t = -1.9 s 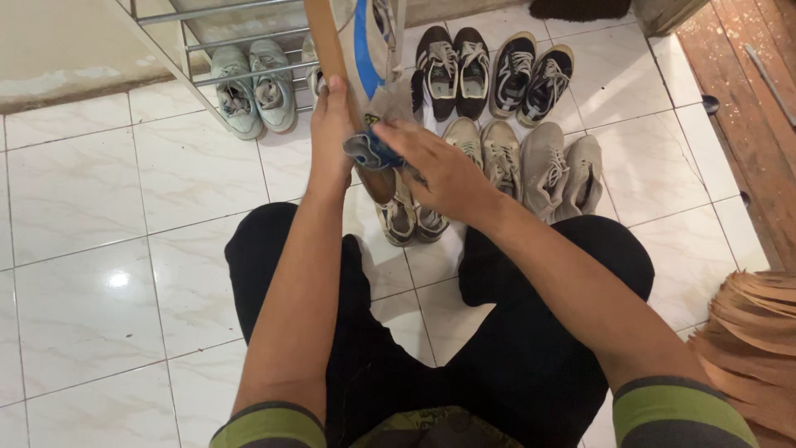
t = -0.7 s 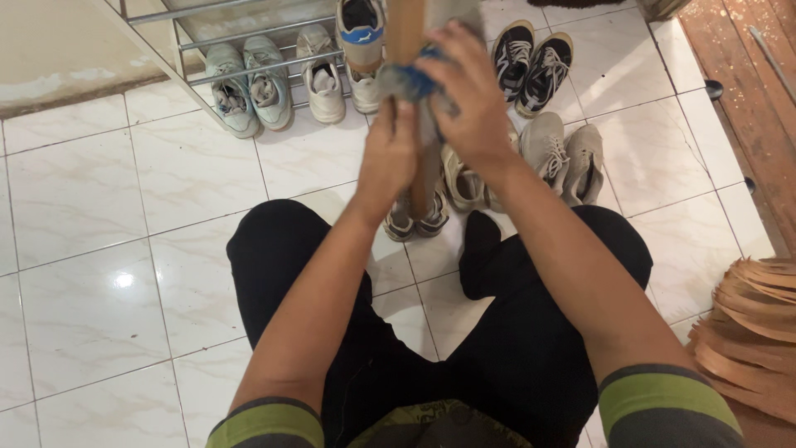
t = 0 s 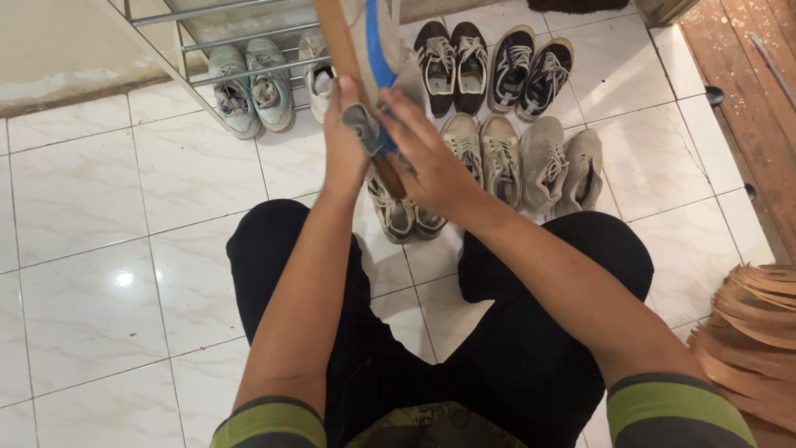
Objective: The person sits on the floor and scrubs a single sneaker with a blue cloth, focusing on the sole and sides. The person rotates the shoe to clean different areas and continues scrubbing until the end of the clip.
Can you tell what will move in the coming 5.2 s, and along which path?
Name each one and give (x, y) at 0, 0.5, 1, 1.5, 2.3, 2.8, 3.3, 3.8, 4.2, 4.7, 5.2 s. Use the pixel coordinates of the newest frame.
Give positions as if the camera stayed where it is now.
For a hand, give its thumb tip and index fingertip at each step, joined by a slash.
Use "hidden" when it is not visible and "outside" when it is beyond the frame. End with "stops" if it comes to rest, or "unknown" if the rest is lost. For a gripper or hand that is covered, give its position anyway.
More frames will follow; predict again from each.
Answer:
grey and blue sneaker with gum sole: (364, 68) (417, 99) (365, 69) (404, 76) (384, 68) (374, 68) (366, 71) (404, 82) (340, 78) (421, 100) (352, 77)
blue and grey cloth: (369, 128) (412, 78) (371, 140) (411, 84) (395, 147) (389, 131) (375, 173) (405, 118) (371, 192) (437, 58) (382, 162)
left hand: (343, 79)/(363, 81) (406, 110)/(401, 105) (343, 79)/(364, 78) (384, 90)/(372, 71) (364, 79)/(362, 69) (349, 86)/(380, 88) (337, 84)/(359, 86) (391, 102)/(378, 90) (301, 80)/(333, 77) (400, 101)/(386, 87) (316, 77)/(344, 75)
right hand: (386, 156)/(374, 109) (423, 100)/(431, 37) (382, 169)/(382, 101) (418, 104)/(446, 49) (402, 158)/(400, 90) (402, 148)/(384, 97) (398, 184)/(364, 130) (424, 132)/(419, 66) (400, 200)/(366, 160) (457, 84)/(460, 47) (408, 177)/(386, 157)

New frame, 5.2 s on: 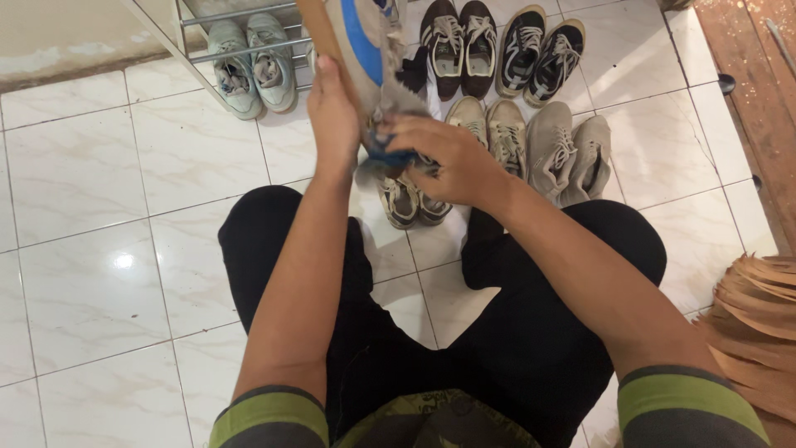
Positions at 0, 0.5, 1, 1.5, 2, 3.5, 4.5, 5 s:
grey and blue sneaker with gum sole: (358, 62) (419, 82) (340, 56) (401, 80) (402, 132) (402, 138) (413, 147) (404, 156)
blue and grey cloth: (388, 152) (455, 49) (393, 178) (471, 76) (438, 152) (411, 106) (404, 84) (403, 87)
left hand: (321, 61)/(350, 60) (397, 83)/(387, 73) (307, 73)/(335, 64) (385, 105)/(356, 81) (366, 101)/(349, 69) (383, 85)/(372, 59) (402, 94)/(380, 51) (388, 95)/(368, 50)
right hand: (414, 168)/(393, 146) (465, 75)/(473, 29) (432, 186)/(389, 163) (490, 66)/(481, 56) (411, 164)/(410, 129) (409, 121)/(411, 86) (428, 98)/(423, 74) (418, 115)/(424, 73)

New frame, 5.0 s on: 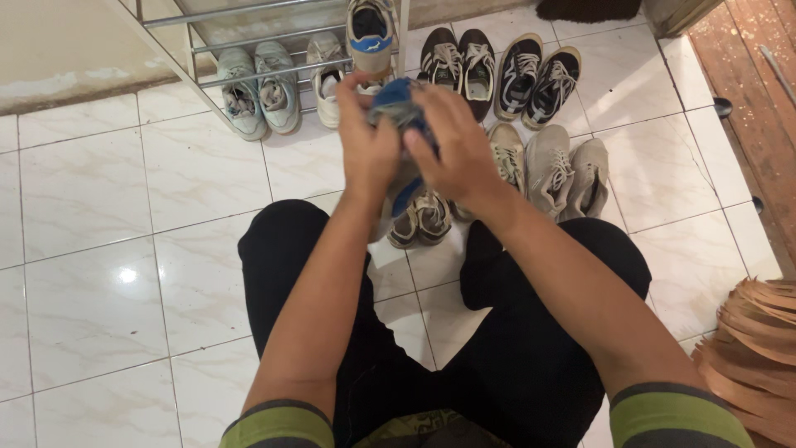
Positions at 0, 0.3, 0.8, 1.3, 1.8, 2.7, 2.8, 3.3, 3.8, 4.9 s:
grey and blue sneaker with gum sole: (400, 172) (393, 176) (406, 153) (386, 176) (381, 138) (380, 103) (384, 103) (426, 112) (378, 87) (415, 104)
blue and grey cloth: (398, 107) (390, 111) (428, 88) (383, 123) (437, 96) (420, 119) (439, 95) (435, 45) (387, 110) (423, 82)
left hand: (384, 114)/(365, 72) (369, 101)/(366, 78) (416, 121)/(395, 80) (365, 93)/(355, 79) (439, 160)/(438, 129) (348, 78)/(382, 82) (352, 77)/(370, 85) (424, 113)/(393, 93) (369, 84)/(359, 77) (405, 107)/(400, 93)
right hand: (413, 133)/(418, 94) (404, 143)/(401, 106) (437, 101)/(430, 101) (396, 159)/(394, 110) (451, 107)/(436, 119) (421, 146)/(424, 112) (440, 111)/(445, 82) (447, 94)/(459, 44) (400, 147)/(400, 118) (428, 110)/(439, 79)

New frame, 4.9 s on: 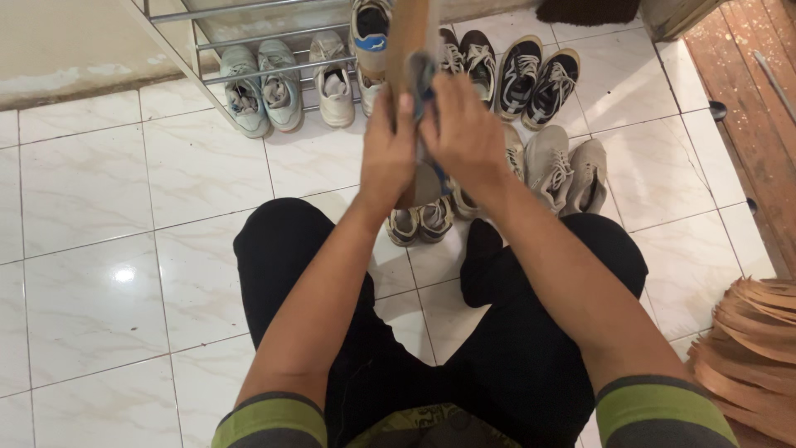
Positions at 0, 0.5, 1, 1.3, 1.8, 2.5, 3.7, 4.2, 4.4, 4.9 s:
grey and blue sneaker with gum sole: (414, 100) (373, 81) (410, 105) (428, 102) (372, 92) (380, 83) (358, 90) (385, 83) (430, 114) (412, 99)
blue and grey cloth: (423, 77) (390, 109) (411, 90) (449, 74) (381, 144) (390, 122) (361, 169) (382, 109) (447, 58) (416, 101)
left hand: (405, 103)/(399, 89) (360, 81)/(351, 77) (397, 103)/(391, 92) (419, 114)/(399, 92) (343, 86)/(356, 85) (370, 80)/(354, 72) (313, 71)/(345, 71) (366, 84)/(372, 80) (415, 102)/(408, 77) (397, 101)/(385, 76)
right hand: (427, 105)/(439, 74) (400, 142)/(409, 131) (418, 117)/(424, 91) (441, 104)/(451, 94) (398, 175)/(393, 153) (402, 153)/(407, 142) (391, 178)/(379, 167) (396, 137)/(397, 115) (445, 82)/(462, 45) (415, 127)/(428, 113)

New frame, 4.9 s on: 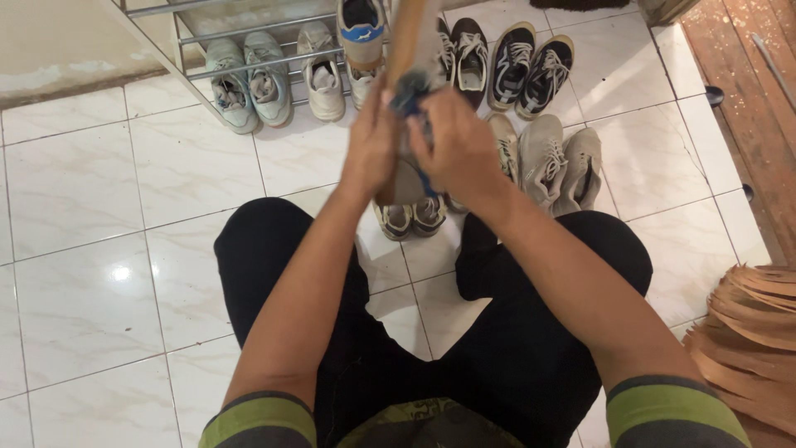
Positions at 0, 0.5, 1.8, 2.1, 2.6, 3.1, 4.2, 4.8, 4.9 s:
grey and blue sneaker with gum sole: (408, 93) (448, 124) (462, 109) (433, 100) (415, 98) (452, 117) (434, 110) (450, 127) (454, 127)
blue and grey cloth: (412, 95) (477, 37) (522, 21) (467, 53) (422, 88) (511, 21) (468, 50) (500, 20) (518, 17)
left hand: (393, 95)/(381, 69) (431, 123)/(417, 93) (448, 142)/(427, 105) (419, 117)/(399, 86) (398, 116)/(384, 91) (436, 142)/(417, 106) (421, 129)/(404, 99) (434, 142)/(419, 112) (439, 146)/(423, 115)
right hand: (411, 121)/(424, 107) (463, 63)/(494, 35) (523, 18)/(529, 6) (454, 90)/(464, 85) (424, 114)/(436, 86) (506, 46)/(508, 42) (453, 92)/(463, 72) (490, 52)/(511, 24) (507, 44)/(527, 18)

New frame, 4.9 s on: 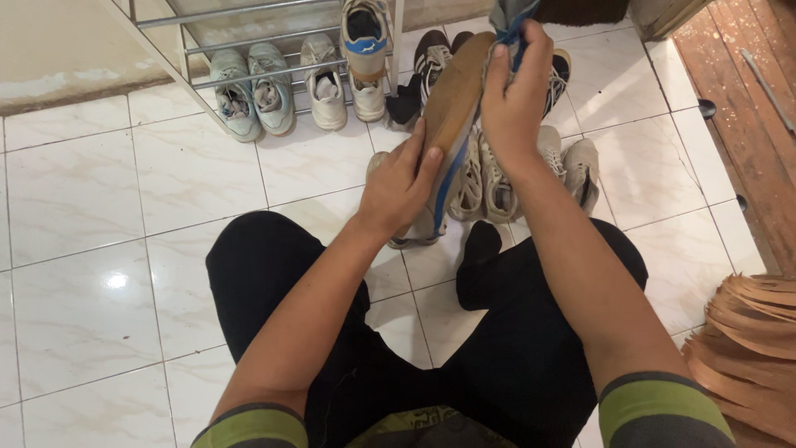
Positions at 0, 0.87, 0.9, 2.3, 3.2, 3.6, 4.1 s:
grey and blue sneaker with gum sole: (450, 131) (364, 100) (361, 100) (427, 126) (434, 136) (388, 107) (429, 134)
blue and grey cloth: (512, 22) (393, 154) (397, 143) (439, 77) (441, 76) (392, 156) (425, 99)
left hand: (436, 150)/(420, 119) (330, 92)/(350, 87) (328, 91)/(355, 88) (411, 127)/(404, 105) (420, 133)/(411, 109) (368, 103)/(358, 86) (411, 135)/(414, 125)
right hand: (502, 49)/(521, 23) (407, 175)/(404, 156) (410, 168)/(407, 151) (438, 100)/(449, 79) (453, 98)/(467, 72) (406, 174)/(405, 151) (442, 118)/(446, 88)

